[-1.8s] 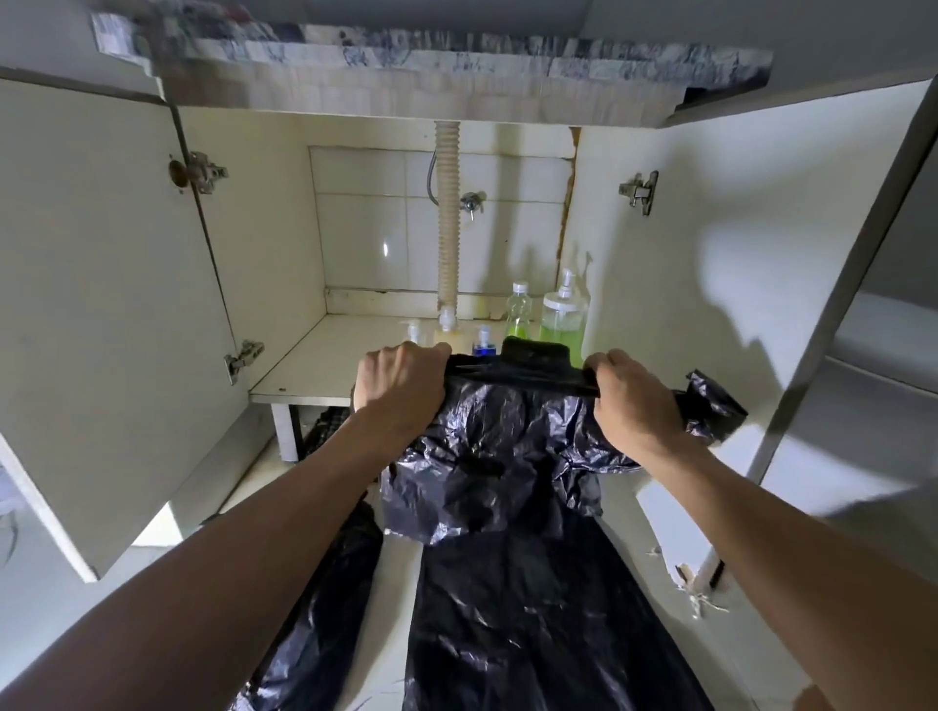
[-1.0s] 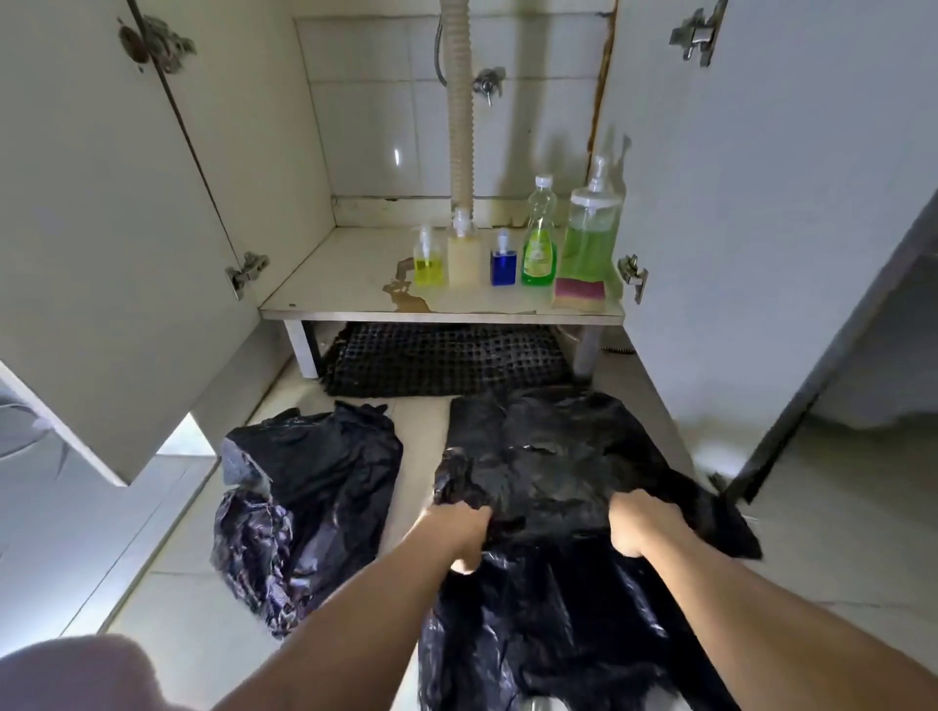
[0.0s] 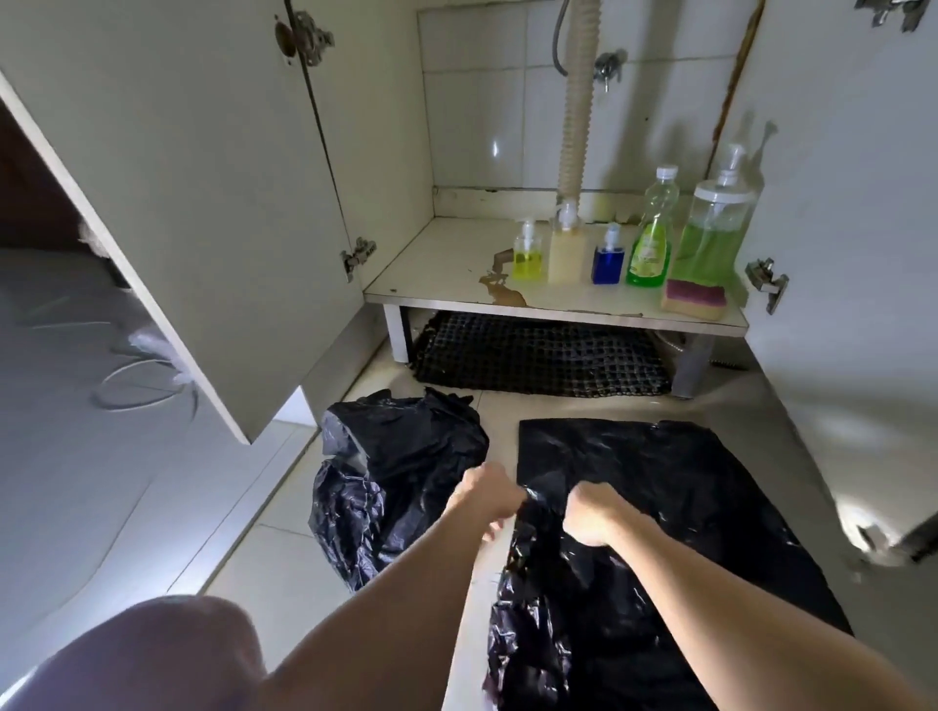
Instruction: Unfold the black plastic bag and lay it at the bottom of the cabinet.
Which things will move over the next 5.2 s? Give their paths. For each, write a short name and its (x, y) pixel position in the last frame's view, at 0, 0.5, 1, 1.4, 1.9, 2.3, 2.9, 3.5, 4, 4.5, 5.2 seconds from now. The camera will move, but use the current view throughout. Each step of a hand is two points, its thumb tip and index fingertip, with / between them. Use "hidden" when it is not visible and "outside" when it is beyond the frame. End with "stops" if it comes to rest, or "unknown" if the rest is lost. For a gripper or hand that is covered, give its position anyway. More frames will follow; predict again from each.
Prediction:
black plastic bag: (396, 476) (355, 465) (317, 421) (310, 401) (355, 437) (358, 383) (561, 360) (575, 413) (619, 408) (606, 386) (565, 360)
left hand: (517, 496)/(508, 496) (394, 529)/(377, 539) (351, 430)/(354, 441) (315, 346)/(315, 356) (423, 394)/(409, 305) (342, 278)/(377, 261) (402, 269)/(418, 272) (524, 361)/(532, 322) (562, 288)/(568, 285) (625, 386)/(601, 336) (506, 235)/(511, 241)
right hand: (573, 519)/(574, 528) (396, 551)/(420, 550) (392, 446)/(410, 459) (376, 373)/(364, 354) (440, 341)/(431, 356) (459, 349)/(470, 318) (717, 259)/(710, 269) (660, 315)/(641, 321) (633, 321)/(635, 262) (674, 252)/(677, 253) (566, 254)/(568, 129)

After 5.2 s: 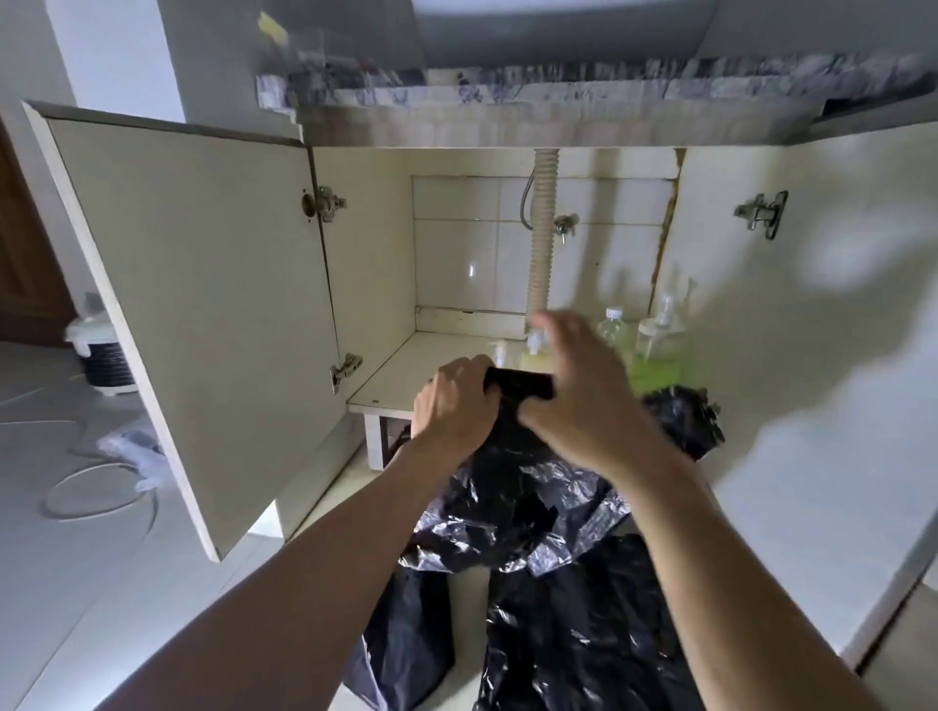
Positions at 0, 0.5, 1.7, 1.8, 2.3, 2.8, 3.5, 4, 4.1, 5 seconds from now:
black plastic bag: (535, 491) (591, 515) (610, 597) (610, 621) (634, 692) (570, 602) stops
black plastic bag: (403, 638) (403, 638) (403, 638) (403, 638) (403, 638) (403, 638) (403, 638) (408, 560) (406, 554) (450, 472)
left hand: (486, 375)/(489, 378) (472, 429)/(484, 418) (496, 576)/(510, 573) (501, 614)/(518, 611) outside (550, 693)/(540, 664) (460, 558)/(443, 553) (392, 610)/(375, 620) (387, 593)/(380, 598) (472, 390)/(469, 408)
right hand: (534, 401)/(533, 311) (649, 392)/(647, 400) (708, 604)/(707, 590) (723, 644)/(707, 619) unknown

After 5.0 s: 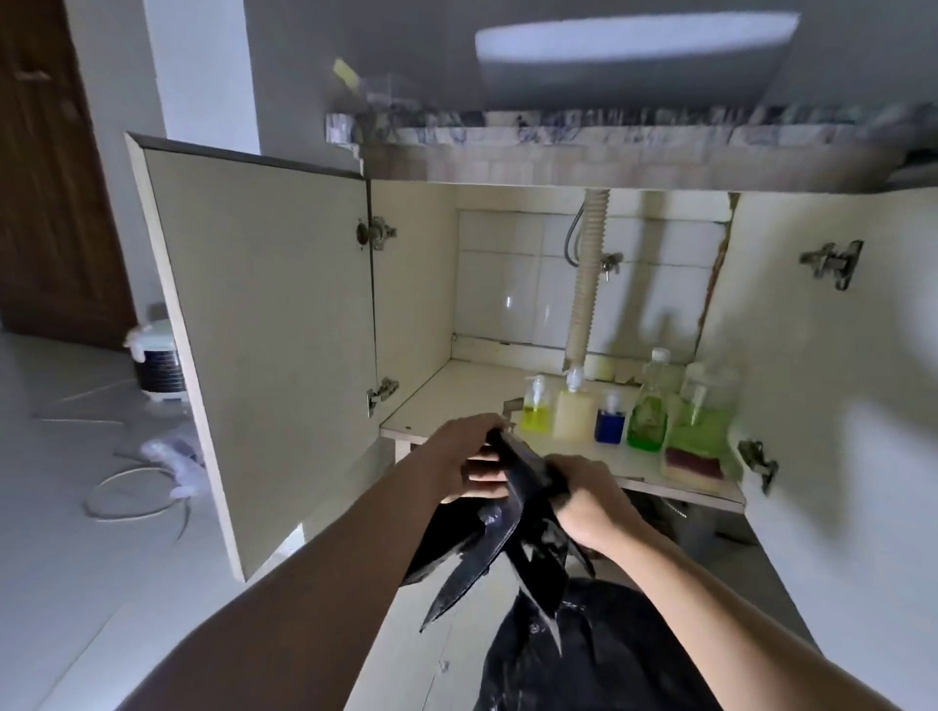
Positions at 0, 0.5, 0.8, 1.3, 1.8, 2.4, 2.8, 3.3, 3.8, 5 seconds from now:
black plastic bag: (506, 528) (460, 575) (377, 567) (383, 506) (499, 453) (552, 531) (604, 483) (645, 531) (665, 585) outside
left hand: (516, 430)/(511, 448) (443, 485)/(444, 484) (347, 467)/(367, 455) (342, 417)/(354, 391) (402, 406)/(403, 411) (577, 443)/(553, 429) (576, 499)/(574, 497) (584, 437)/(578, 459) (599, 480)/(605, 467) outside
right hand: (532, 476)/(535, 496) (477, 520)/(474, 537) (424, 543)/(460, 545) (470, 465)/(480, 495) (602, 413)/(610, 416) (580, 431)/(572, 436) (644, 404)/(636, 408) (744, 417)/(727, 356) (727, 481)/(707, 478) outside

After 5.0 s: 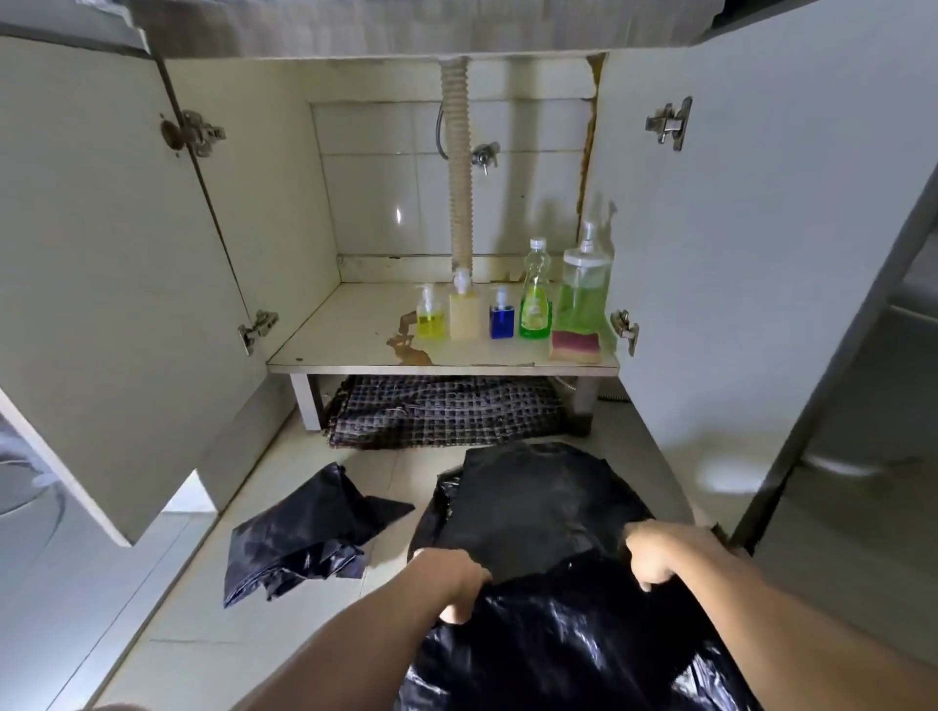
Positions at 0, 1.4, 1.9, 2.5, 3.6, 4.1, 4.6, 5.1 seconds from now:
black plastic bag: (308, 535) (307, 498) (305, 480) (331, 336) (469, 449) (463, 453) (477, 472) (467, 395)
left hand: (451, 603)/(480, 582) (271, 578)/(270, 538) (280, 504)/(293, 498) (324, 313)/(336, 252) (441, 357)/(423, 375) (476, 364)/(466, 285) (435, 366)/(429, 362) (412, 293)/(412, 292)
right hand: (643, 586)/(639, 547) (359, 531)/(360, 526) (355, 495)/(359, 502) (442, 253)/(448, 275) (547, 373)/(559, 381) (516, 326)/(512, 327) (543, 435)/(560, 414) (605, 305)/(594, 284)

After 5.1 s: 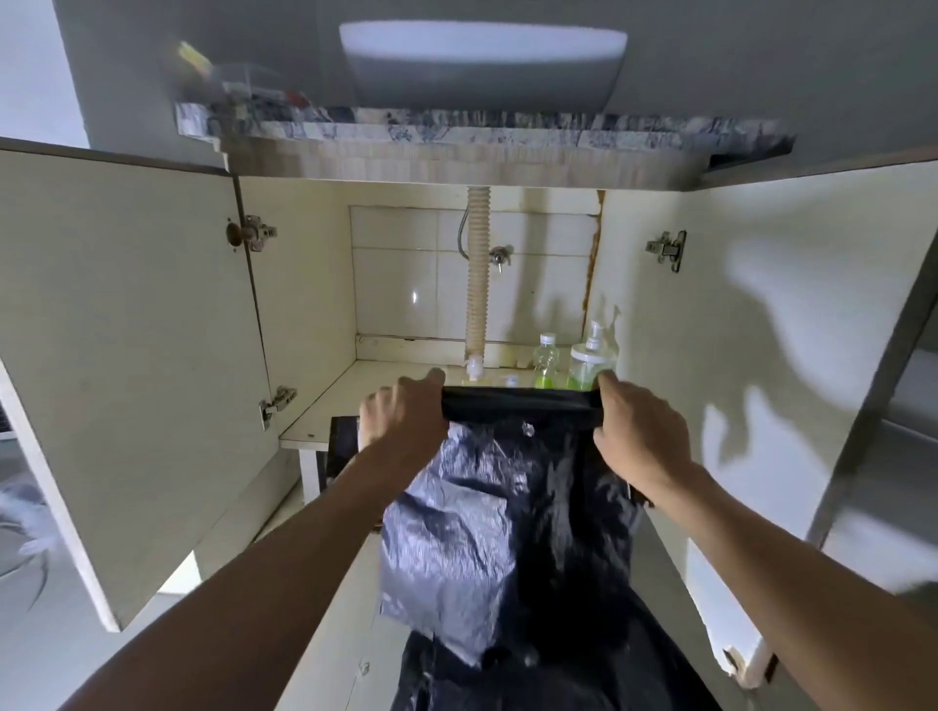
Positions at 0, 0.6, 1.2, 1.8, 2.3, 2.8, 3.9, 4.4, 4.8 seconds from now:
black plastic bag: (513, 520) (548, 587) (536, 428) outside outside outside (537, 680) (524, 641) (515, 617)
left hand: (437, 389)/(437, 388) (455, 517)/(455, 515) (463, 401)/(478, 390) outside outside outside outside unknown
right hand: (615, 412)/(605, 391) (648, 477)/(630, 475) (642, 408)/(609, 381) outside outside outside (648, 667)/(651, 691) unknown

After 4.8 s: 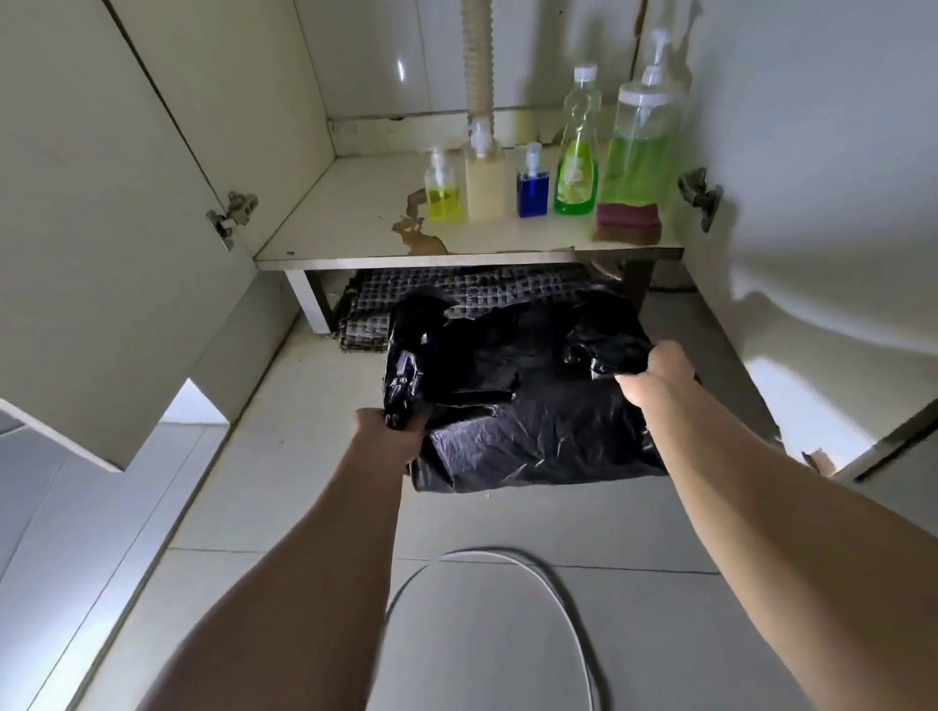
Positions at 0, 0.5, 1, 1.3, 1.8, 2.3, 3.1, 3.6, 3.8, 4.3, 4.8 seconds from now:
black plastic bag: (544, 425) (534, 402) (533, 417) (534, 409) (524, 402) (467, 402) (466, 424) (403, 335) (339, 236) (314, 170) (335, 168)

